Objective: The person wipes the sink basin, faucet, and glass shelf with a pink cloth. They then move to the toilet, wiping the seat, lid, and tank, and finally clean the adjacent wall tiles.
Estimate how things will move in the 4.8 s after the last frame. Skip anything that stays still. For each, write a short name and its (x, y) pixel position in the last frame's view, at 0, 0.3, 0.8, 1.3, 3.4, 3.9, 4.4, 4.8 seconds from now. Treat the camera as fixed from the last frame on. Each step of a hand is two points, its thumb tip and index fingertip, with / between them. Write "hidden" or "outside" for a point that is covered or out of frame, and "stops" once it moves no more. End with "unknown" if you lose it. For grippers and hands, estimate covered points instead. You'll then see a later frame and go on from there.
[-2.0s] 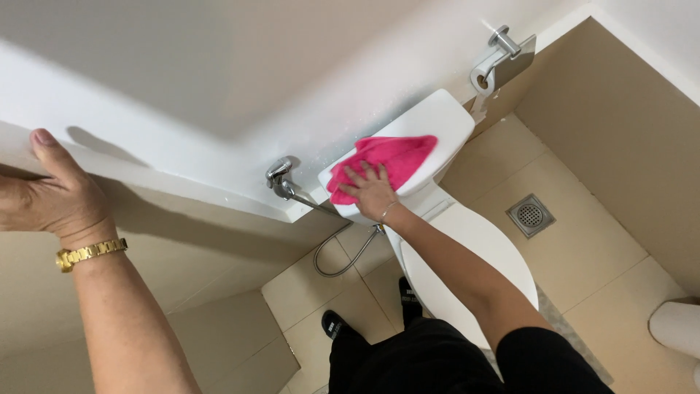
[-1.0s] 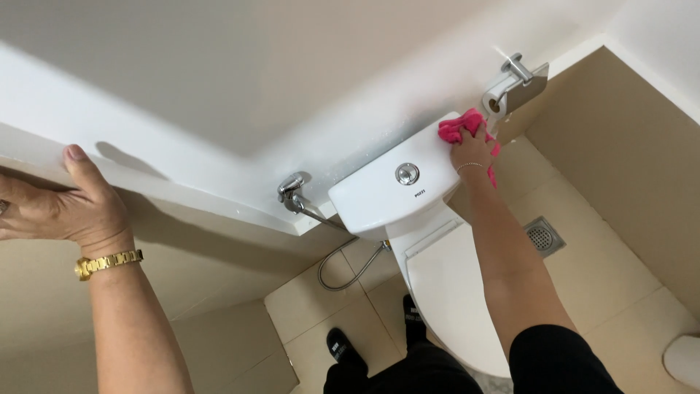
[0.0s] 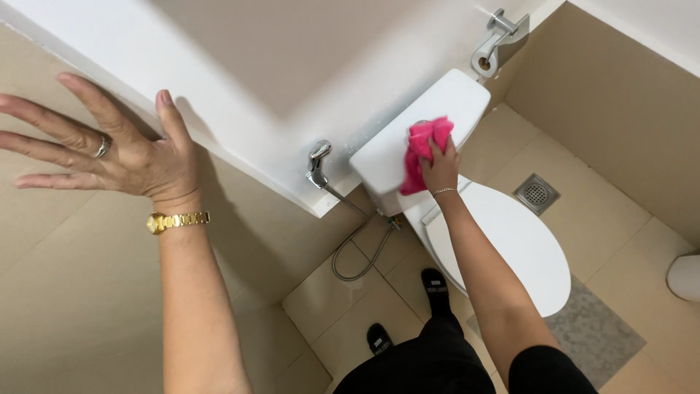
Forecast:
pink cloth: (427, 151) (383, 167) (382, 184) (406, 264) (401, 162) (402, 166) (416, 150) (422, 149)
left hand: (158, 97)/(61, 83) (160, 91)/(67, 75) (165, 93)/(77, 66) (167, 95)/(92, 64) unknown
right hand: (419, 161)/(422, 138) (369, 185)/(367, 163) (369, 210)/(362, 195) (402, 258)/(392, 250) (383, 177)/(377, 163) (388, 180)/(384, 174) (415, 159)/(408, 147) (481, 207)/(480, 189)

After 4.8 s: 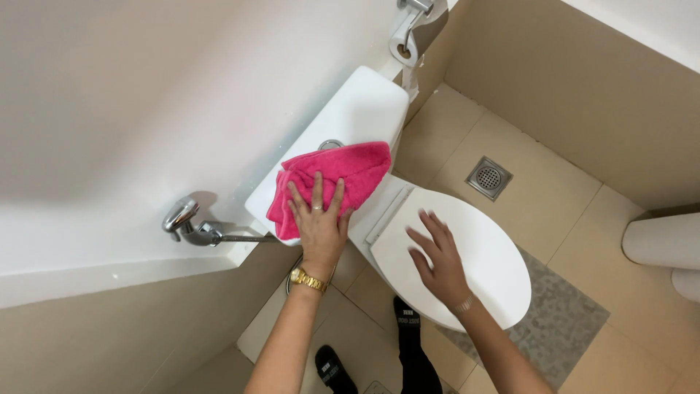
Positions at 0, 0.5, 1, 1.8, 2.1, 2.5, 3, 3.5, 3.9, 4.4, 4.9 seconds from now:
pink cloth: (328, 184) (379, 100) (320, 197) (379, 131) (389, 100) (394, 155) (398, 152) (376, 185) (406, 130) (409, 122) (361, 206)
left hand: (355, 210)/(343, 178) (404, 120)/(408, 97) (337, 234)/(354, 220) (346, 182)/(329, 156) (342, 185)/(318, 160) stops
right hand: (409, 250)/(404, 230) (448, 343)/(444, 321) (462, 366)/(458, 341) (358, 159)/(359, 126) (366, 111)/(365, 92) (397, 144)/(401, 141) (404, 129)/(406, 128) (377, 172)/(386, 164) (401, 133)/(411, 121) (411, 111)/(415, 104) (370, 187)/(374, 186)

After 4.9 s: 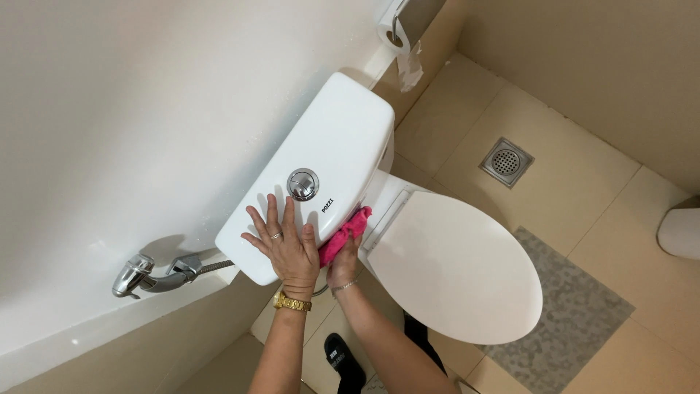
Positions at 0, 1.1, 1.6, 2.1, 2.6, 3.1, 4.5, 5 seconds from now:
pink cloth: (343, 235) (380, 191) (304, 258) (311, 271) (329, 252) (360, 145) (352, 231) (349, 163)
left hand: (310, 223)/(291, 197) (312, 225)/(293, 198) (309, 226)/(295, 197) (285, 267)/(270, 226) (288, 258)/(270, 219) (298, 251)/(275, 216) (295, 255)/(265, 221) (268, 272)/(250, 230)
right hand: (351, 217)/(359, 209) (391, 171)/(382, 173) (346, 235)/(344, 229) (303, 269)/(326, 253) (335, 240)/(343, 233) (355, 151)/(363, 127) (349, 250)/(348, 231) (329, 174)/(327, 150)

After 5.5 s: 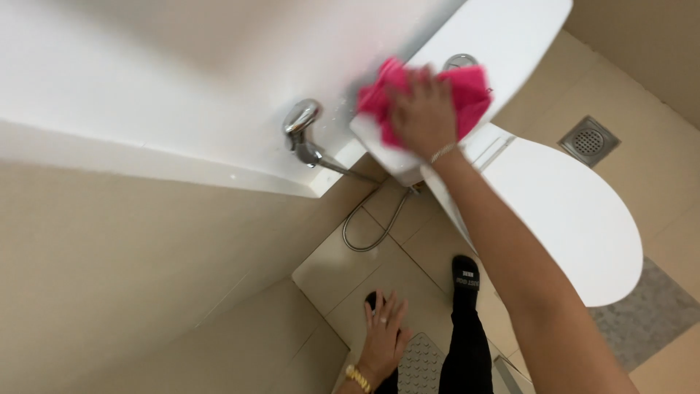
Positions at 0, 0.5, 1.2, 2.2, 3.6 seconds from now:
pink cloth: (424, 101) (387, 141) (397, 153) (389, 169) (379, 121)
left hand: (408, 324)/(405, 296) (389, 348)/(385, 322) (366, 373)/(359, 346) (394, 352)/(381, 333) (393, 370)/(384, 342)
right hand: (382, 118)/(385, 89) (363, 168)/(353, 149) (374, 191)/(363, 169) (397, 191)/(394, 185) (354, 137)/(361, 109)

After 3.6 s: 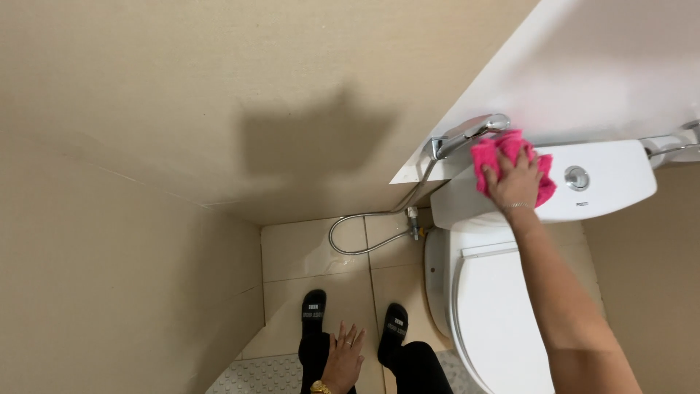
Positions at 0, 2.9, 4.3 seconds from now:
pink cloth: (511, 167) outside outside
right hand: (487, 164)/(499, 150) outside outside

